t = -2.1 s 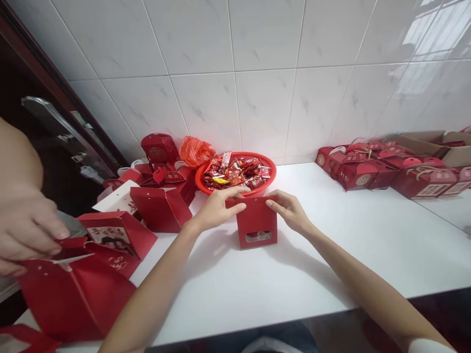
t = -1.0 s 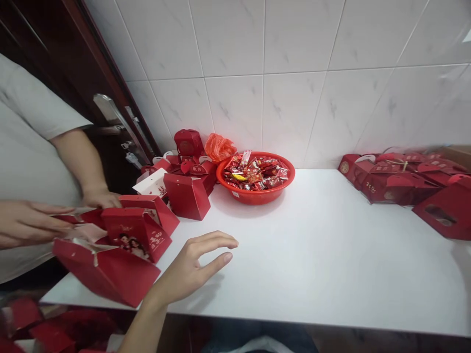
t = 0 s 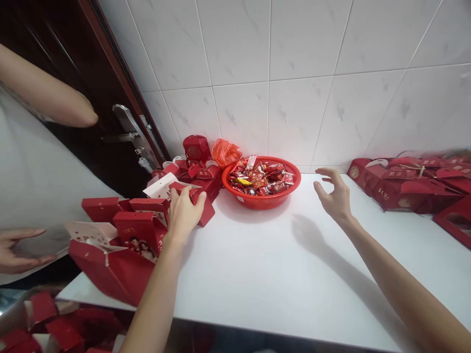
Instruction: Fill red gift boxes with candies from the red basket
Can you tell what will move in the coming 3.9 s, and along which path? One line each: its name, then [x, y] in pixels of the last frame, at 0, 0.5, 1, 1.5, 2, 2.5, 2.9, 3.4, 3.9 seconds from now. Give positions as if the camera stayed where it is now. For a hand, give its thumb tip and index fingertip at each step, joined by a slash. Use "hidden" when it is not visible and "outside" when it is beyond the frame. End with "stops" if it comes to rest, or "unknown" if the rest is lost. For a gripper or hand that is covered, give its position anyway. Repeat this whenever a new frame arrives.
red gift box with window: [197, 205] [203, 204] [209, 208] [248, 218] [250, 221] stops
left hand: [203, 192]/[193, 188] [209, 185]/[189, 175] [190, 181]/[188, 173] [240, 187]/[242, 190] [238, 182]/[243, 186] [266, 171]/[264, 169] [262, 168]/[260, 165] [262, 176]/[263, 172] [261, 171]/[257, 163]
right hand: [316, 182]/[315, 173] [305, 174]/[304, 168] [289, 169]/[287, 165] [282, 173]/[277, 170] [276, 192]/[274, 191] [265, 164]/[270, 168] [267, 158]/[268, 167] [262, 162]/[265, 167] [264, 168]/[266, 164]

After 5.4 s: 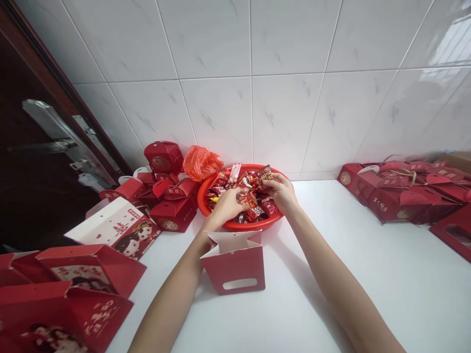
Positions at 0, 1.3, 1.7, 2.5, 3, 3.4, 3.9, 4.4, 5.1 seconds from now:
handful of red wrapped candies: [264, 177] [255, 179] [260, 178] [256, 183] [262, 180] [265, 178] [265, 180] [258, 182] [265, 179]
left hand: [247, 208]/[249, 195] [245, 189]/[240, 179] [250, 190]/[246, 183] [250, 188]/[249, 188] [239, 198]/[246, 194] [251, 207]/[261, 201] [248, 195]/[252, 189] [252, 196]/[251, 186] [258, 206]/[256, 199]
right hand: [262, 182]/[268, 177] [258, 179]/[262, 179] [262, 177]/[263, 176] [255, 181]/[257, 182] [262, 174]/[265, 177] [264, 173]/[268, 177] [264, 174]/[267, 175] [261, 176]/[261, 176] [265, 174]/[267, 171]

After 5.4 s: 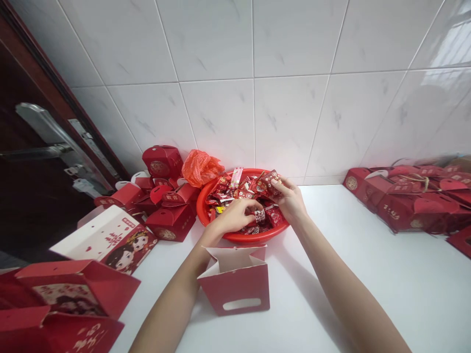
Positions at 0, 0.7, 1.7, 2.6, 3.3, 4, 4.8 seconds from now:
red gift box with window: [235, 283] [235, 283] [235, 283] [235, 283] [239, 282] [252, 284] [269, 286]
handful of red wrapped candies: [269, 185] [269, 184] [271, 186] [270, 178] [274, 182] [288, 258] [269, 262]
left hand: [254, 217]/[264, 212] [242, 194]/[248, 188] unknown
right hand: [270, 179]/[272, 176] [271, 178]/[272, 177] [271, 178]/[273, 177] [272, 172]/[271, 169] [282, 181]/[279, 171] [293, 272]/[268, 259] [277, 255]/[260, 262]

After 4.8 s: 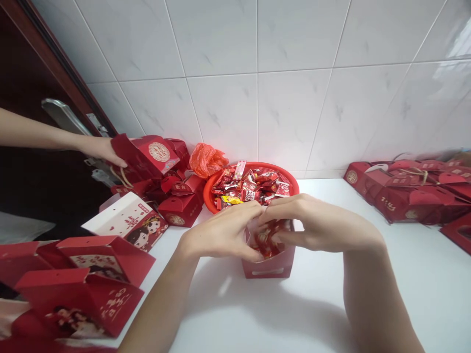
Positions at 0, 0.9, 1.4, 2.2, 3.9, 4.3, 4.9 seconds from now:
red gift box with window: [268, 257] [268, 249] [268, 249] [265, 246] [445, 232] stops
red gift box with wedding couple picture: [81, 305] [81, 305] [81, 305] [81, 305] [81, 305] [94, 309] [235, 258]
left hand: [264, 254]/[268, 234] [260, 236]/[270, 226] [257, 229]/[254, 228] [255, 222]/[261, 222] outside/[346, 312] unknown
right hand: [275, 232]/[261, 237] [287, 235]/[276, 213] [284, 221]/[272, 214] [279, 220]/[272, 220] [293, 210]/[284, 198] [49, 320]/[36, 291] [235, 235]/[225, 230]

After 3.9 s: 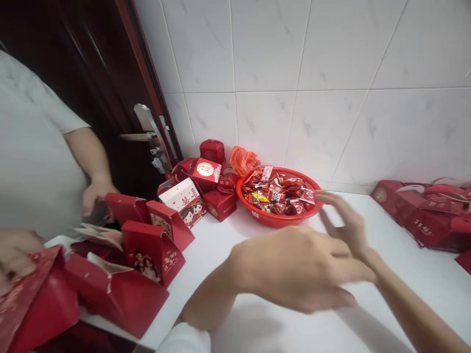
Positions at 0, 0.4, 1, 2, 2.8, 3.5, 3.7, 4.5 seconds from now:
red gift box with wedding couple picture: [152, 254] [157, 257] [263, 242] [280, 251] [287, 244] stops
handful of red and white wrapped candies: hidden hidden hidden hidden [287, 180] [300, 178] [302, 179] [300, 182]
right hand: [321, 209]/[315, 197] [144, 251]/[137, 231] [270, 221]/[261, 216] [304, 205]/[288, 201] [289, 182]/[292, 180] [296, 178]/[304, 175] [297, 178]/[300, 176] [296, 179]/[298, 178]

